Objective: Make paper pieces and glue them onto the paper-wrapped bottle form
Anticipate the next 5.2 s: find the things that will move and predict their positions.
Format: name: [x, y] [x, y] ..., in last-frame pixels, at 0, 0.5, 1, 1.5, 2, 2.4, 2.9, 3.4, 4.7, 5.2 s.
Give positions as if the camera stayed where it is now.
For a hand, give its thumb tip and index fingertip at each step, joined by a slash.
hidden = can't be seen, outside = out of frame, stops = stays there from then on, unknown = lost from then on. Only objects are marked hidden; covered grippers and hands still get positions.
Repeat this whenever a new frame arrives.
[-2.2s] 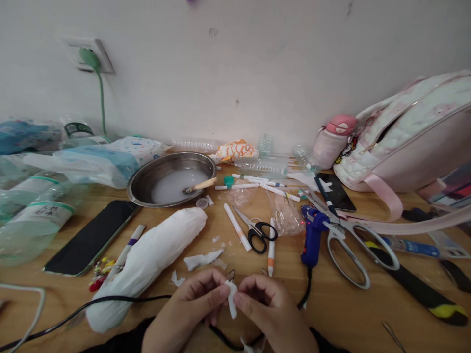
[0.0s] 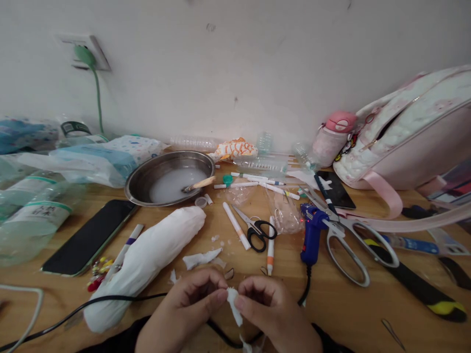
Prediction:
small twisted white paper piece: [234, 305] [234, 310] [235, 305] [235, 305] [232, 311] [227, 284] [231, 285] [229, 285] [233, 285] [228, 279]
left hand: [231, 292]/[227, 297] [231, 290]/[226, 309] [228, 287]/[220, 295] [232, 293]/[226, 296] [236, 291]/[225, 306] [223, 267]/[213, 292] [229, 279]/[217, 300] [231, 285]/[223, 294] [229, 290]/[221, 305] [228, 278]/[227, 294]
right hand: [232, 298]/[238, 309] [231, 304]/[237, 314] [233, 296]/[239, 309] [234, 296]/[240, 309] [230, 302]/[236, 313] [234, 291]/[233, 297] [242, 288]/[241, 294] [243, 295]/[244, 305] [241, 288]/[247, 296] [238, 283]/[230, 298]

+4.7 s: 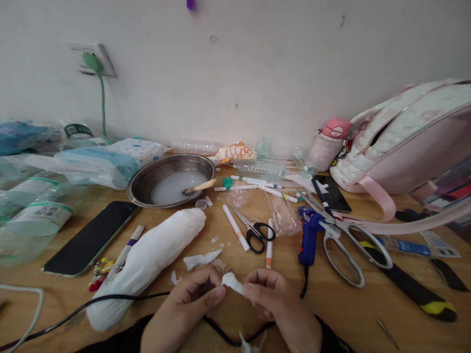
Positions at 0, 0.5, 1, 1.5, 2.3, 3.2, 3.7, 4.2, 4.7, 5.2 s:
small twisted white paper piece: [233, 283] [228, 278] [232, 288] [240, 311] [235, 252] [229, 278] [222, 276] [221, 280] [224, 284] [225, 281]
left hand: [229, 288]/[221, 303] [229, 276]/[227, 292] [232, 288]/[231, 304] [237, 303]/[230, 325] [241, 341]/outside [226, 280]/[228, 299] [226, 280]/[217, 295] [231, 294]/[221, 292] [223, 286]/[221, 296] [226, 282]/[220, 295]
right hand: [240, 286]/[246, 295] [238, 282]/[230, 297] [239, 278]/[234, 278] [239, 296]/[236, 308] [241, 253]/[237, 258] [238, 281]/[241, 282] [238, 272]/[234, 262] [228, 275]/[229, 284] [231, 272]/[229, 292] [229, 282]/[226, 285]

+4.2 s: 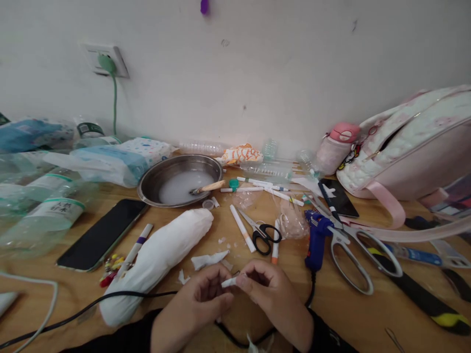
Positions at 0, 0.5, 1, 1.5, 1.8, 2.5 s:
small twisted white paper piece: [230, 282] [232, 287] [233, 284] [237, 291] [233, 277] [232, 244]
left hand: [242, 297]/[230, 295] [232, 289]/[230, 299] [235, 285]/[229, 297] [232, 293]/[231, 305] [234, 278]/[231, 263] [227, 282]/[230, 287]
right hand: [237, 278]/[237, 287] [239, 275]/[237, 295] [237, 285]/[234, 287] [246, 262]/[240, 285] [244, 270]/[247, 281] [254, 264]/[250, 266]

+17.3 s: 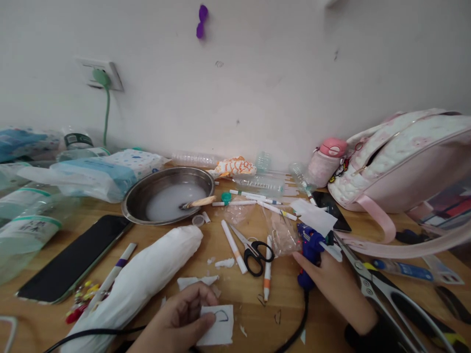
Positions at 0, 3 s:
right hand: [298, 249]/[304, 244] [328, 260]/[370, 236]

